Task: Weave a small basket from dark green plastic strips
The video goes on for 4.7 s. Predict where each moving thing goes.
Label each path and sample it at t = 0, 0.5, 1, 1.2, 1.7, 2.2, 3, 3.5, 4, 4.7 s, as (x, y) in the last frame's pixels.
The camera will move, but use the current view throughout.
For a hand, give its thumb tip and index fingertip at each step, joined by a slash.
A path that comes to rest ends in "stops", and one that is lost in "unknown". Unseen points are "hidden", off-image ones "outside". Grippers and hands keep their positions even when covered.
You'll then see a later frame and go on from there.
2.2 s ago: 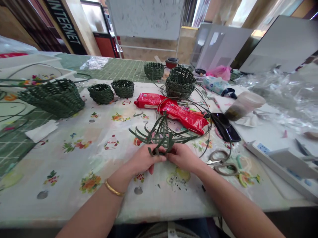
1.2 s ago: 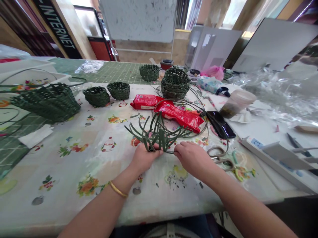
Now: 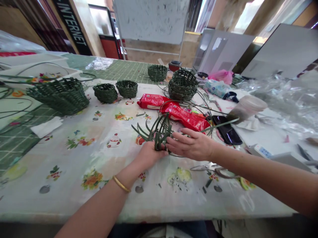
unfinished dark green woven basket with loose strips: (159, 137) (161, 138) (162, 139) (163, 140) (165, 140) (162, 133) (170, 134) (169, 135) (171, 132) (166, 136)
left hand: (167, 154)/(168, 152) (168, 152)/(167, 153) (169, 153)/(168, 155) (168, 153)/(168, 155) (168, 155)/(168, 154) (167, 141)/(165, 142) (166, 146)/(165, 136) (165, 149)/(167, 138) (161, 145)/(161, 132) (153, 137)/(153, 126)
right hand: (178, 150)/(167, 152) (177, 145)/(178, 149) (180, 148)/(184, 154) (183, 152)/(186, 160) (180, 164)/(176, 158) (175, 149)/(171, 146) (183, 147)/(182, 147) (178, 150)/(181, 142) (179, 147)/(181, 144) (171, 157)/(170, 152)

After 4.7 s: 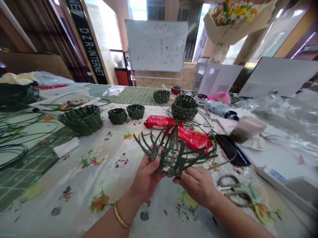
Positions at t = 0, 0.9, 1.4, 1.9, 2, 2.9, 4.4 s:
unfinished dark green woven basket with loose strips: (170, 157) (166, 154) (167, 157) (168, 156) (168, 157) (170, 165) (169, 163)
left hand: (159, 158)/(159, 147) (160, 166)/(151, 142) (159, 165)/(159, 147) (162, 159)/(165, 158) (164, 160)/(167, 157) unknown
right hand: (176, 179)/(175, 173) (182, 176)/(178, 173) (179, 176)/(187, 187) (176, 171)/(187, 181) (175, 171)/(187, 181) (175, 180)/(177, 188) (172, 179)/(177, 189)

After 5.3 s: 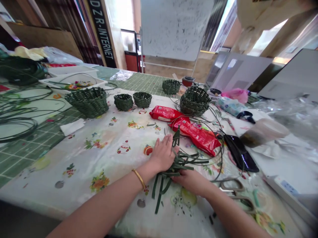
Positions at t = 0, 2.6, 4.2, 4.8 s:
unfinished dark green woven basket with loose strips: (172, 162) (176, 139) (175, 142) (171, 138)
right hand: (173, 175)/(170, 177) (180, 159)/(180, 169) (180, 163)/(179, 165) (181, 164)/(182, 163)

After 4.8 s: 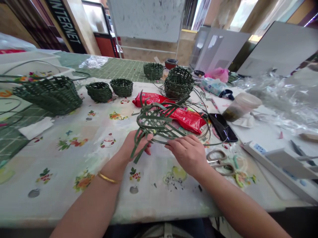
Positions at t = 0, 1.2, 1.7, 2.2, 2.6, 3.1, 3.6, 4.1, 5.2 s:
unfinished dark green woven basket with loose strips: (156, 122) (162, 129) (162, 133) (160, 136) (160, 137) (162, 138) (163, 138) (164, 136) (169, 134)
right hand: (168, 146)/(170, 144) (177, 147)/(175, 149) (168, 149)/(166, 151) (170, 150)/(165, 151) (166, 150)/(167, 151) (162, 151)/(174, 159) (163, 152)/(164, 155) (165, 146)/(166, 152) (168, 142)/(168, 148)

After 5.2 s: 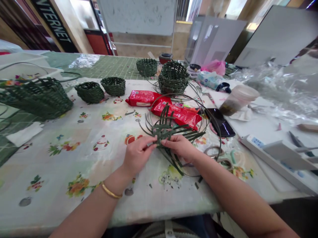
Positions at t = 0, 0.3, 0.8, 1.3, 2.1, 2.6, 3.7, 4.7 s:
unfinished dark green woven basket with loose strips: (163, 133) (162, 134) (162, 133) (162, 134) (164, 135) (162, 135) (160, 137) (156, 136)
left hand: (157, 145)/(158, 141) (153, 147)/(157, 139) (158, 151)/(154, 146) (158, 143)/(155, 145) (166, 151)/(162, 142) (160, 142)/(156, 144) (156, 142)/(153, 144) (153, 139)/(150, 144)
right hand: (161, 142)/(163, 147) (161, 143)/(161, 147) (161, 145)/(164, 149) (162, 142)/(165, 145) (165, 144)/(166, 146) (164, 143)/(172, 146) (165, 150)/(164, 157) (159, 153)/(154, 147)

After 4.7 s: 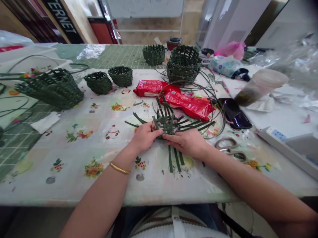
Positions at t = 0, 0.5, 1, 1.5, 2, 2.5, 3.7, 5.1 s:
unfinished dark green woven basket with loose strips: (165, 126) (169, 127) (167, 129) (167, 131) (168, 128) (172, 131) (172, 129) (168, 128)
left hand: (162, 129)/(159, 134) (165, 134)/(165, 133) (165, 137)/(164, 138) (166, 146)/(163, 140) (165, 138)/(164, 139) unknown
right hand: (169, 143)/(163, 137) (171, 140)/(171, 141) (169, 140)/(171, 143) (171, 143)/(172, 146) (171, 140)/(168, 141) (174, 139)/(177, 144) (189, 132)/(175, 121) (172, 143)/(173, 142)

